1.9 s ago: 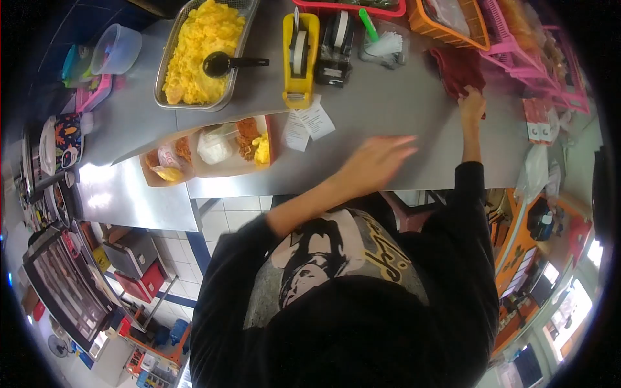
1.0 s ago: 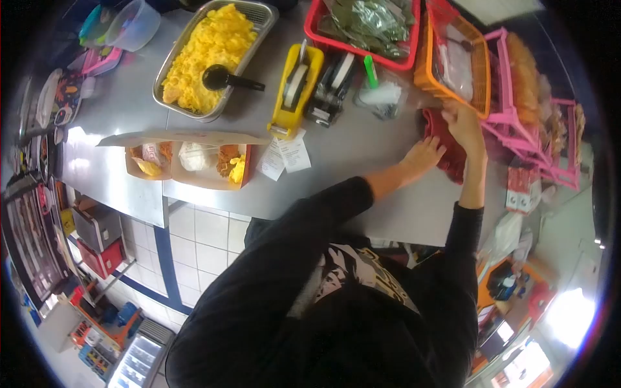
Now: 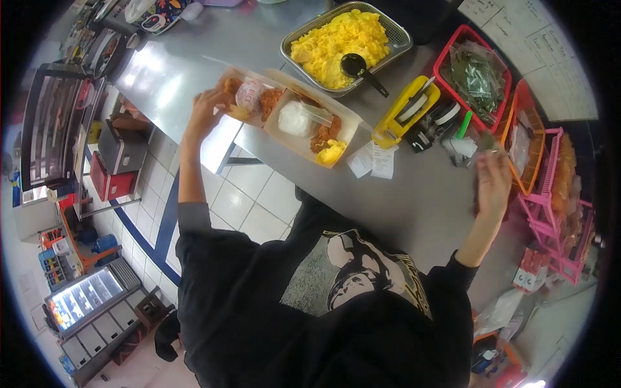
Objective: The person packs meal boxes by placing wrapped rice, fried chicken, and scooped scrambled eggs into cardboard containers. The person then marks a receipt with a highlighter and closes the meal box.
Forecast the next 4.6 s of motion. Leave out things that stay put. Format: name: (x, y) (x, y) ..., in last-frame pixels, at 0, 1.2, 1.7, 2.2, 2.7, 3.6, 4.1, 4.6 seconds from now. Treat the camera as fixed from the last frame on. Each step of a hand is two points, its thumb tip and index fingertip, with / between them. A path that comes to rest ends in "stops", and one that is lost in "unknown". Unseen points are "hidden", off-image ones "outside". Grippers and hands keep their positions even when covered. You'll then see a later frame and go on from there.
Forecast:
clear packet of brown food: hidden hidden hidden (581, 255) (581, 255) (511, 149) (228, 105) (238, 95)
small packet of yellow egg: (238, 113) hidden hidden hidden hidden (204, 94) stops
small packet of green leaves: (488, 145) hidden hidden hidden hidden (212, 79) stops
left hand: (224, 108)/(227, 99) (204, 85)/(202, 78) (266, 134)/(249, 128) (332, 177)/(315, 170) (315, 190)/(298, 186) (231, 133)/(232, 115) (205, 139)/(202, 123) (234, 111)/(230, 90)
right hand: (489, 152)/(493, 145) (493, 208)/(502, 192) (583, 270)/(588, 267) (582, 252)/(585, 251) (581, 253)/(583, 251) (535, 167)/(542, 166) (226, 109)/(228, 106) (315, 112)/(320, 96)

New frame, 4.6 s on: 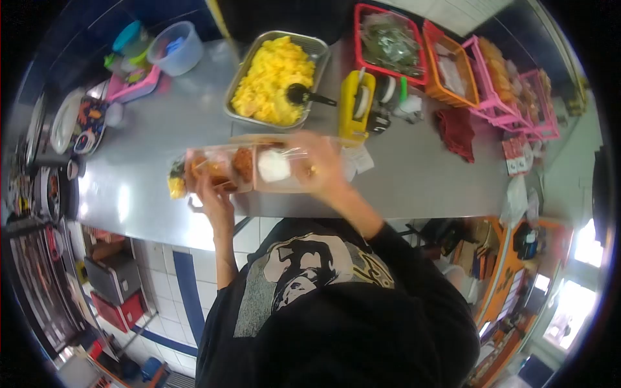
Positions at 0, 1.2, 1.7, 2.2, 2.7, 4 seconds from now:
green highlighter: (404, 89) (424, 104) (422, 188) (371, 168) (364, 171) (364, 177)
left hand: (221, 188)/(208, 172) (355, 201)/(359, 187) (351, 230)/(341, 220) (348, 211)/(343, 198) (346, 212)/(343, 199) (340, 216)/(337, 200)
right hand: (304, 155)/(303, 141) (426, 106)/(426, 104) (417, 186)/(413, 182) (374, 164)/(373, 162) (361, 167)/(367, 165) (357, 170)/(366, 171)

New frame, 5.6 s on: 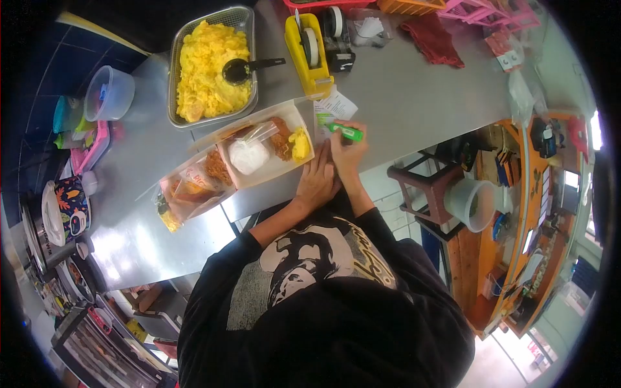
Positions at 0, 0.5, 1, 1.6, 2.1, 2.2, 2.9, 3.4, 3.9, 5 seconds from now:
green highlighter: (345, 132) (348, 133) (368, 102) (364, 101) (356, 107) (365, 104) (360, 106) (364, 111) (365, 108) (383, 153)
left hand: (340, 177)/(330, 162) (340, 177)/(332, 161) (354, 151)/(344, 138) (354, 152)/(342, 137) (354, 152)/(342, 137) (354, 151)/(342, 138) (354, 151)/(343, 137) (354, 151)/(344, 138) (354, 152)/(344, 138) (354, 161)/(352, 147)
right hand: (336, 130)/(344, 125) (344, 128)/(352, 125) (365, 99)/(375, 91) (360, 98)/(369, 94) (353, 104)/(361, 99) (358, 101)/(367, 97) (355, 103)/(364, 98) (361, 107)/(369, 103) (360, 106)/(369, 101) (387, 150)/(400, 140)

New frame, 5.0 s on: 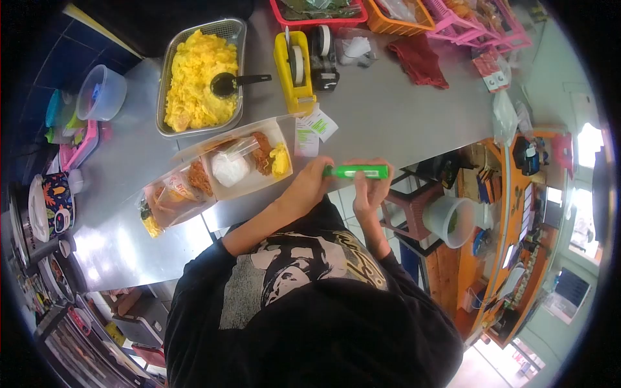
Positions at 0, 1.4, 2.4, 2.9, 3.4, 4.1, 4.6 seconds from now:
cardboard meal box with white rice, chicken and egg: hidden (310, 162) (315, 175) (311, 175) (315, 172) (302, 177) (269, 175)
green highlighter: (360, 172) (387, 83) stops
left hand: (330, 179)/(329, 165) (257, 152)/(253, 145) (273, 188)/(275, 160) (285, 183)/(278, 158) (299, 205)/(301, 154) (293, 212)/(298, 175) (275, 206)/(258, 177)
right hand: (362, 170)/(375, 161) (358, 129)/(363, 110) (367, 159)/(359, 146) (342, 180)/(344, 153) (350, 188)/(326, 156) (320, 100)/(318, 97) (308, 107)/(311, 111)

